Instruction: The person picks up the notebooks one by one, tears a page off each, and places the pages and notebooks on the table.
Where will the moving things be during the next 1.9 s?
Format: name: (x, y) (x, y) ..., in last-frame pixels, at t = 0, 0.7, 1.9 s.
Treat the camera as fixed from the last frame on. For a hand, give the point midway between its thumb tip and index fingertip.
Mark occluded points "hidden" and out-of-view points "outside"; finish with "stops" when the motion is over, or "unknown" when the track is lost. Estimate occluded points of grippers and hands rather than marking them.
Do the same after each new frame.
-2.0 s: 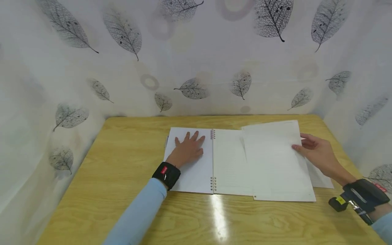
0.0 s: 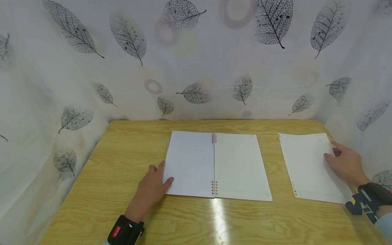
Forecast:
pink spiral notebook: (217, 165) (219, 164) (241, 162)
left hand: (167, 171) (172, 160) (272, 187)
right hand: (333, 149) (323, 150) (305, 148)

